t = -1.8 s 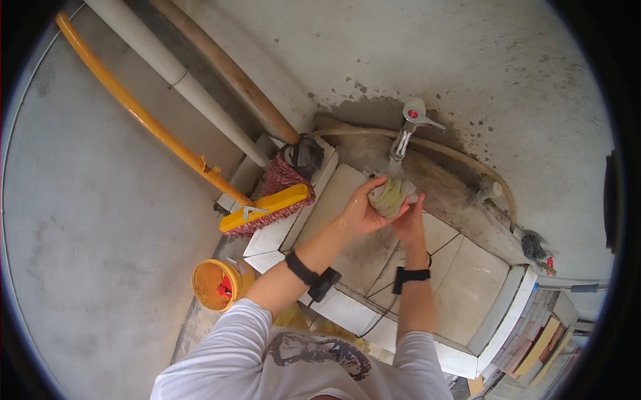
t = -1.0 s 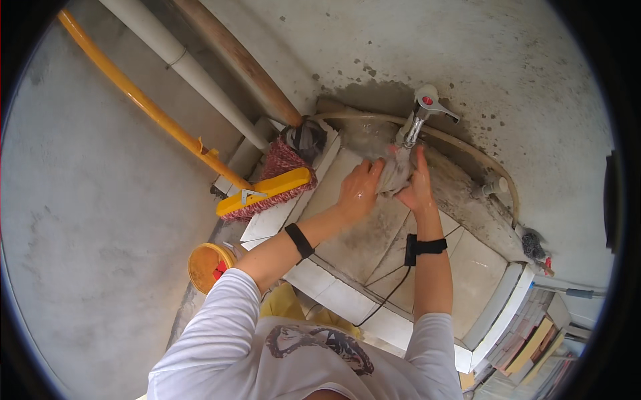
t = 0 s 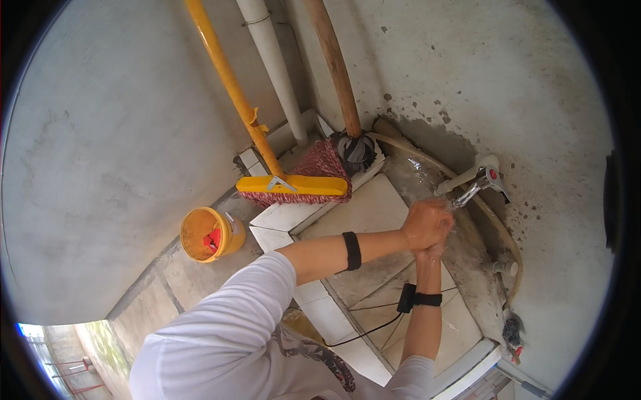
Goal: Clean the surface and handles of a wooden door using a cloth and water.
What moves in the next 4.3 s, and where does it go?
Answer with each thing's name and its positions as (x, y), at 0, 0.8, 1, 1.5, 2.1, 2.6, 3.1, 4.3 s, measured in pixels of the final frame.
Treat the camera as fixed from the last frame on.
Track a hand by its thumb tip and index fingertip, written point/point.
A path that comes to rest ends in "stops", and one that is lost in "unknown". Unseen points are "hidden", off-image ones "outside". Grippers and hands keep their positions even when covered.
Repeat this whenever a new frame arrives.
grey and yellow-green cloth: (448, 212) (411, 224) (411, 224) (419, 220) (448, 214) (419, 201) (415, 225) (425, 223)
left hand: (447, 225)/(449, 222) (420, 193)/(424, 210) (426, 204)/(430, 213) (417, 203)/(421, 220) (446, 214)/(447, 207) (408, 172)/(406, 181) (429, 198)/(432, 210) (422, 199)/(429, 208)
right hand: (444, 215)/(431, 206) (415, 225)/(430, 213) (449, 221)/(457, 213) (438, 214)/(453, 203) (442, 210)/(430, 199) (435, 220)/(433, 211) (420, 237)/(433, 218) (431, 222)/(438, 218)

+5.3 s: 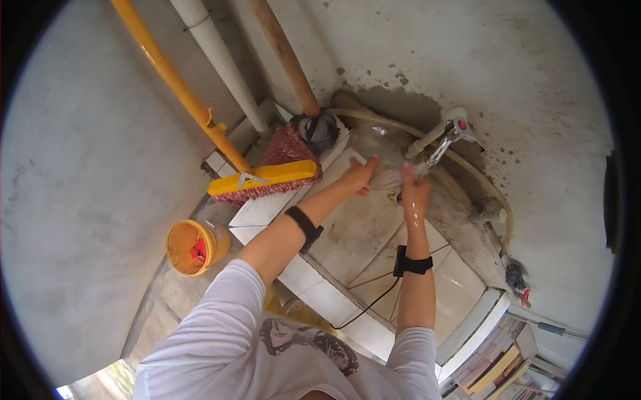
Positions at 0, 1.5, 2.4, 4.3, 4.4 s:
grey and yellow-green cloth: (392, 180) (368, 221) (375, 228) (297, 258) (298, 274)
left hand: (377, 156)/(369, 171) (370, 204)/(379, 211) (364, 251)/(356, 217) (282, 261)/(285, 251) (282, 277)/(287, 266)
right hand: (404, 168)/(408, 172) (414, 215)/(419, 194) (372, 205)/(386, 199) (236, 393)/(238, 397) (210, 388)/(208, 389)

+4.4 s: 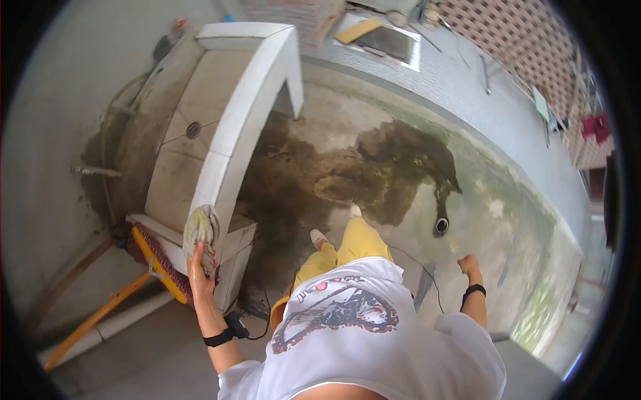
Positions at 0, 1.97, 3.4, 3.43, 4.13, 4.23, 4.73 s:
grey and yellow-green cloth: (201, 233) (559, 177) (590, 181) (590, 181) (599, 179) stops
left hand: (203, 245)/(204, 244) (562, 172)/(558, 173) (591, 180)/(589, 180) (592, 179)/(590, 179) (601, 177)/(598, 177) stops
right hand: (456, 259)/(461, 260) (545, 267)/(544, 267) (567, 246)/(566, 248) (567, 248)/(566, 249) (584, 228)/(584, 229) (591, 222)/(590, 222) (585, 225)/(584, 226)

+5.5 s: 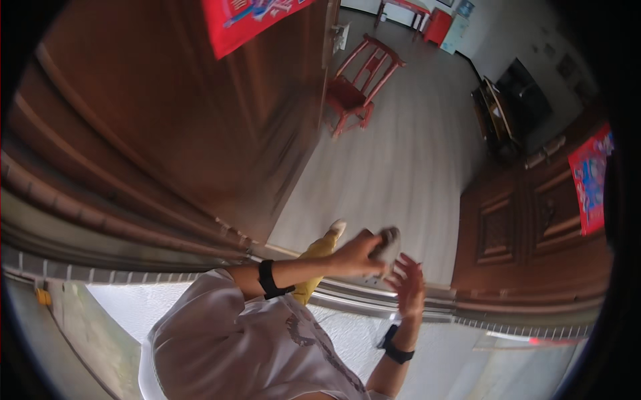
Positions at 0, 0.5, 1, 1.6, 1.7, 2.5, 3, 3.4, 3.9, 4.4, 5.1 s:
grey and yellow-green cloth: (387, 250) (451, 146) (458, 92) (419, 58) (417, 53) (404, 45) (411, 54) (403, 51) (356, 47) (377, 46) (361, 45)
brown wooden door with red poster: (205, 125) (205, 125) (179, 106) (187, 143) (187, 142) (185, 163) (189, 142) (209, 119) stops
left hand: (383, 269)/(383, 247) (418, 127)/(425, 124) (319, 52)/(316, 59) (297, 56)/(297, 60) (291, 56)/(291, 58) (231, 60)/(233, 69) (204, 59)/(209, 66) (248, 51)/(258, 45) (357, 42)/(355, 41) (383, 34)/(376, 30) (383, 27)/(387, 28)
right hand: (420, 266)/(403, 256) (475, 152)/(464, 155) (461, 81)/(455, 84) (424, 44)/(417, 48) (421, 42)/(414, 47) (409, 33)/(405, 38) (419, 44)/(417, 50) (402, 37)/(400, 43) (379, 43)/(374, 40) (376, 38)/(370, 40) (368, 36)/(361, 37)

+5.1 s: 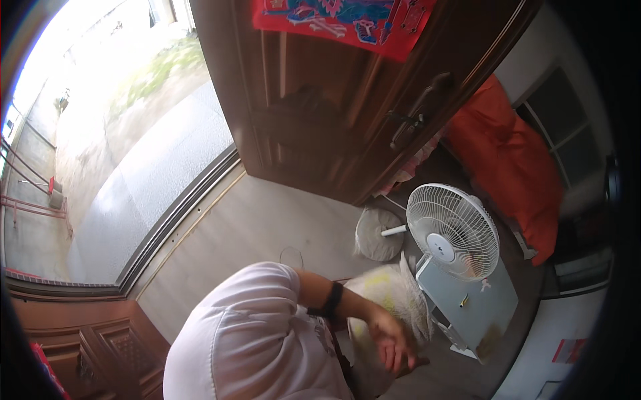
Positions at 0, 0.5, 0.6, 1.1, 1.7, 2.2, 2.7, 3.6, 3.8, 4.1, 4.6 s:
grey and yellow-green cloth: (389, 310) (349, 294) (339, 281) (227, 130) (291, 143) (251, 119) (383, 187) (319, 151) (300, 137) (303, 136) (317, 137)
left hand: (406, 356)/(405, 367) (386, 317)/(397, 316) (387, 303)/(400, 299) (245, 120)/(248, 115) (290, 130)/(297, 125) (255, 99)/(266, 100) (393, 191)/(396, 186) (313, 155)/(318, 152) (285, 150)/(289, 149) (279, 137)/(285, 121) (245, 42)/(239, 19)
right hand: (410, 336)/(414, 327) (393, 277)/(399, 249) (417, 288)/(400, 247) (431, 330)/(419, 320) (398, 282)/(405, 282) (389, 207)/(390, 209) (379, 206)/(380, 206) (332, 151)/(331, 149) (319, 136)/(321, 134) (324, 137)/(345, 135) (320, 135)/(336, 140)

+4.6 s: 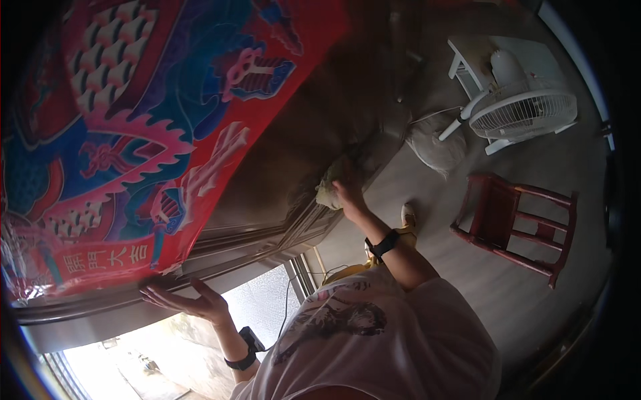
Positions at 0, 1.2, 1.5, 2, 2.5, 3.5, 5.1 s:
grey and yellow-green cloth: (335, 183) (360, 135) (375, 171) (419, 172) (356, 169) hidden (261, 237)
left hand: (190, 280)/(152, 288) (202, 272)/(162, 278) (329, 233)/(318, 201) (405, 206)/(411, 184) (374, 207)/(379, 185) (166, 294)/(139, 298) (201, 307)/(172, 315)
right hand: (334, 180)/(346, 159) (403, 111)/(385, 66) (410, 138)/(391, 117) (435, 187)/(421, 161) (384, 178)/(371, 166) unknown

